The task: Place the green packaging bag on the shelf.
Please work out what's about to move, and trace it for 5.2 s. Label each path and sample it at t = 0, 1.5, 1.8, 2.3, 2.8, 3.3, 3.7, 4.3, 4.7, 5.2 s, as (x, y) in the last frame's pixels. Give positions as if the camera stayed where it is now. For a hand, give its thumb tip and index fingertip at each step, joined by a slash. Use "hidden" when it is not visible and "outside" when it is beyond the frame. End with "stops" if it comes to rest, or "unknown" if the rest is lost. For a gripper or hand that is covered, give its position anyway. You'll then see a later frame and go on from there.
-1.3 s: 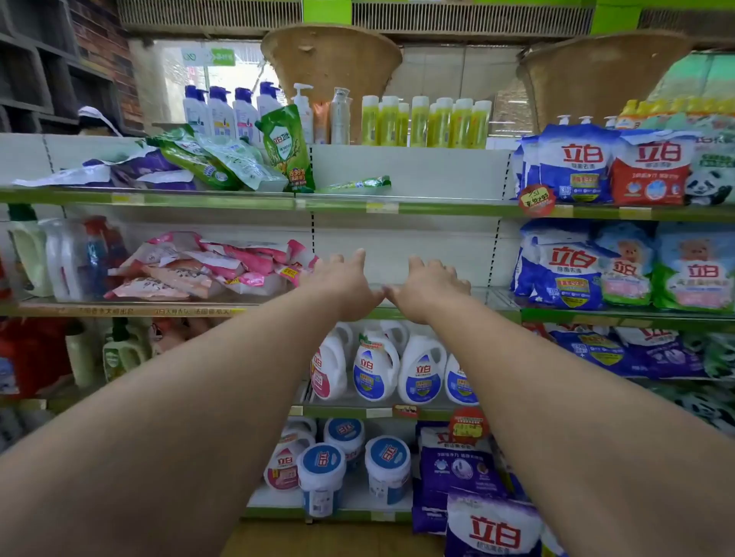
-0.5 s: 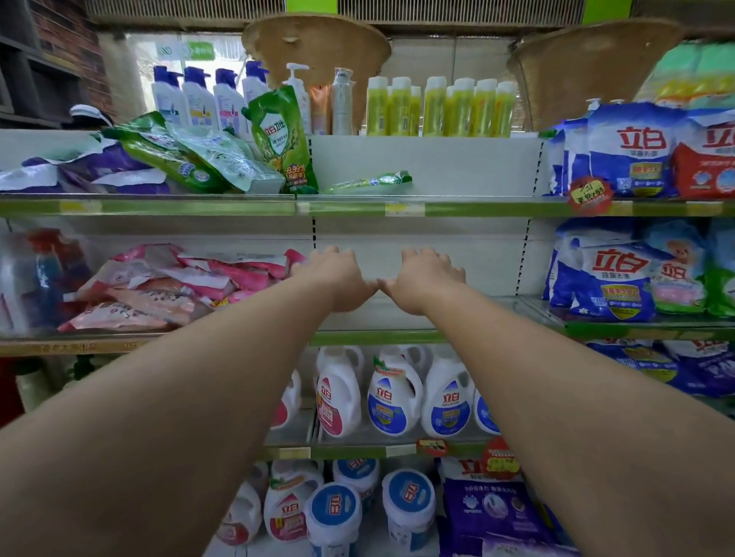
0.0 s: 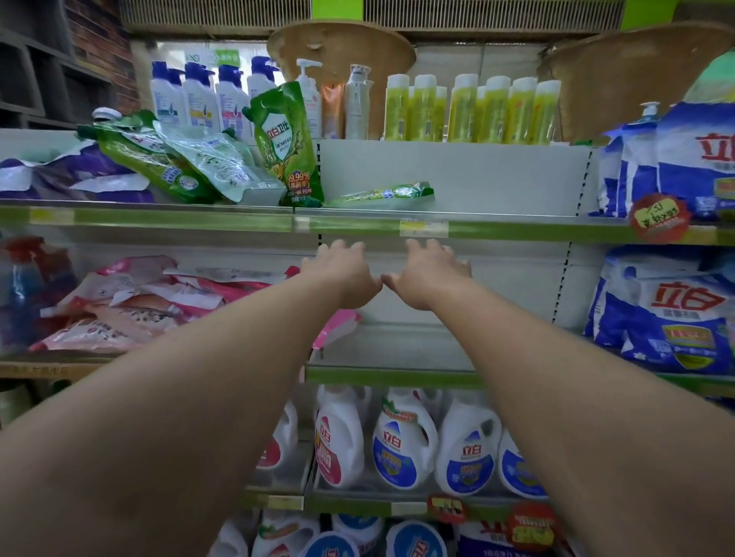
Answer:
green detergent pouch with deer print: (384, 196) (384, 196) (384, 196) (391, 196) (388, 195) (380, 195) (378, 195) (403, 189) (412, 193) (413, 193)
left hand: (383, 273)/(358, 243) (380, 193)/(361, 175) (387, 193)/(364, 185) (389, 211)/(368, 188) (381, 181)/(352, 183) (334, 189)/(313, 191) (326, 195)/(316, 202) (358, 165)/(358, 169) (380, 174)/(376, 186) (378, 175)/(376, 183)
right hand: (382, 269)/(411, 242) (382, 179)/(398, 164) (383, 175)/(398, 172) (394, 180)/(408, 184) (406, 179)/(408, 178) (399, 183)/(408, 184) (401, 183)/(408, 188) (438, 187)/(438, 193) (447, 190)/(449, 195) (441, 177)/(448, 182)

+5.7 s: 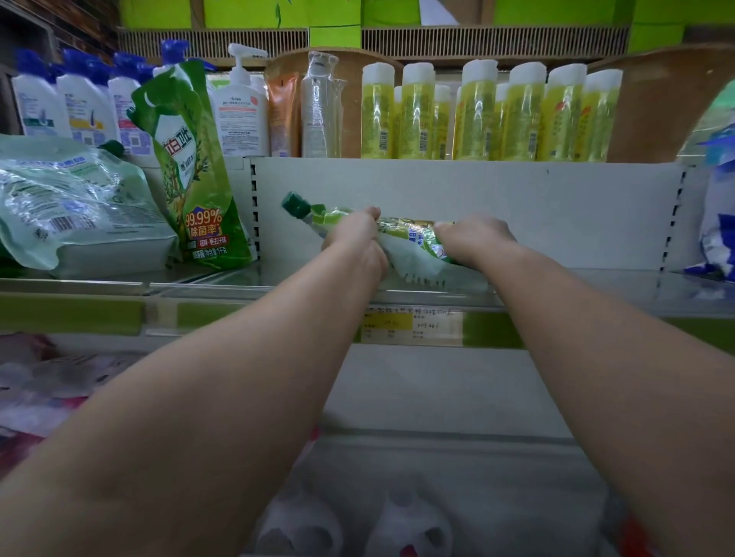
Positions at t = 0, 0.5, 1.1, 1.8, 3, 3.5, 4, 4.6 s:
green detergent pouch with deer print: (396, 241) (407, 175) (436, 165) (444, 163) (487, 159) (624, 158) (648, 168) (620, 180)
left hand: (388, 214)/(376, 233) (393, 182)/(391, 159) (387, 161)/(388, 162) (348, 145)/(369, 171) (387, 136)/(414, 174) (521, 139)/(536, 167) (560, 145)/(565, 169) (536, 171)/(528, 187)
right hand: (461, 227)/(456, 234) (450, 201)/(464, 229) (495, 162)/(477, 211) (512, 155)/(506, 214) (554, 137)/(544, 203) (689, 132)/(673, 186) (709, 141)/(686, 186) (684, 142)/(655, 179)

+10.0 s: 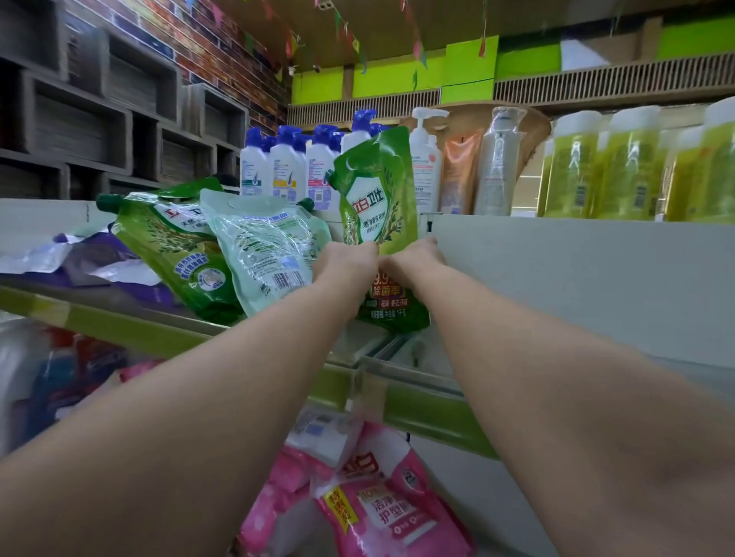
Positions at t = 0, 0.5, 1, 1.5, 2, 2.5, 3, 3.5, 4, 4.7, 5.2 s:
green detergent pouch with deer print: (381, 227) (399, 226) (474, 230) (575, 236) (599, 245) (667, 232) outside outside outside outside outside
left hand: (368, 248)/(366, 261) (374, 250)/(366, 268) (417, 234)/(384, 258) (581, 251)/(524, 301) (588, 257)/(534, 298) (587, 217)/(555, 277) outside outside outside outside outside
right hand: (366, 252)/(417, 247) (402, 249)/(416, 256) (492, 242)/(510, 268) (637, 230)/(639, 276) (682, 232)/(675, 287) outside outside outside outside outside outside

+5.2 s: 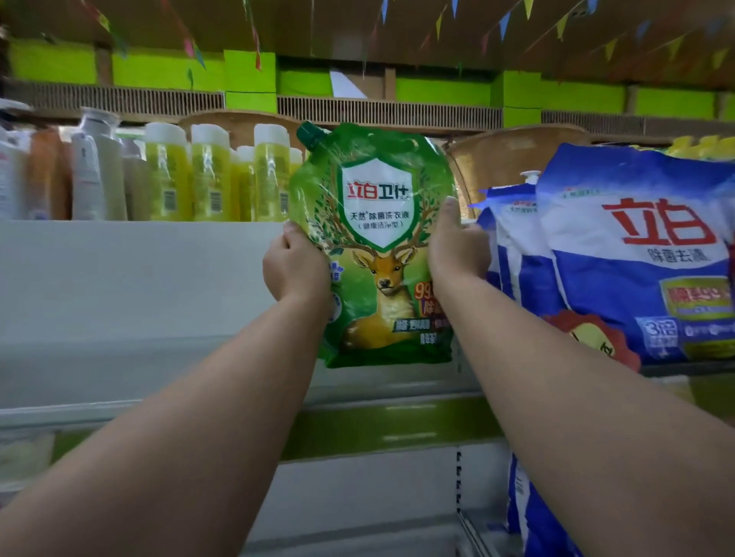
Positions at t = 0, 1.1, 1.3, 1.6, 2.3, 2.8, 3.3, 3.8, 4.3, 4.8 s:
left hand: (281, 220)/(315, 251) (291, 237)/(308, 270) (292, 230)/(294, 262) (293, 225)/(276, 240) (4, 231)/(19, 252) outside outside outside outside outside
right hand: (459, 191)/(453, 223) (444, 218)/(462, 251) (433, 215)/(467, 225) (359, 229)/(372, 226) (61, 244)/(82, 249) outside outside outside outside outside

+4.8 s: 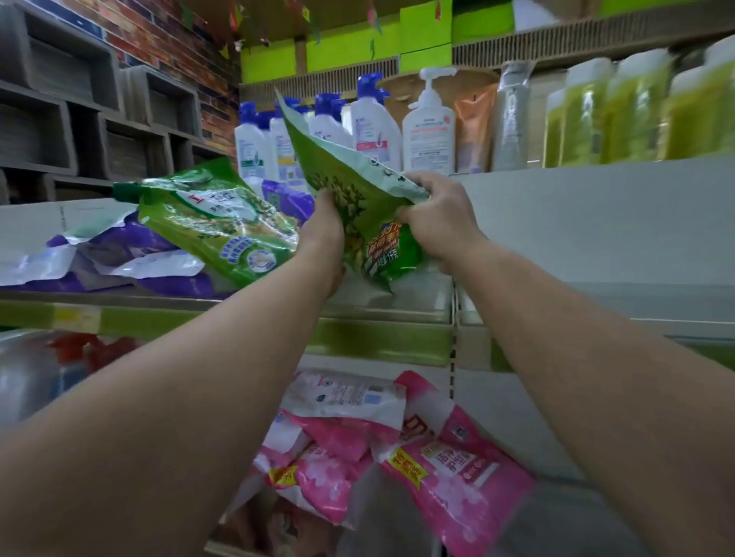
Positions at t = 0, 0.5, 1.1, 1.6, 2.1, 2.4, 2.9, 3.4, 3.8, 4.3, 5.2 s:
green detergent pouch with deer print: (362, 201) (449, 192) (511, 183) (670, 172) outside outside outside outside outside outside outside
left hand: (329, 185)/(344, 216) (408, 196)/(404, 231) (479, 148)/(461, 215) (642, 155)/(582, 215) outside outside outside outside outside outside outside
right hand: (402, 214)/(384, 179) (465, 203)/(465, 213) (508, 181)/(541, 200) outside outside outside outside outside outside outside outside

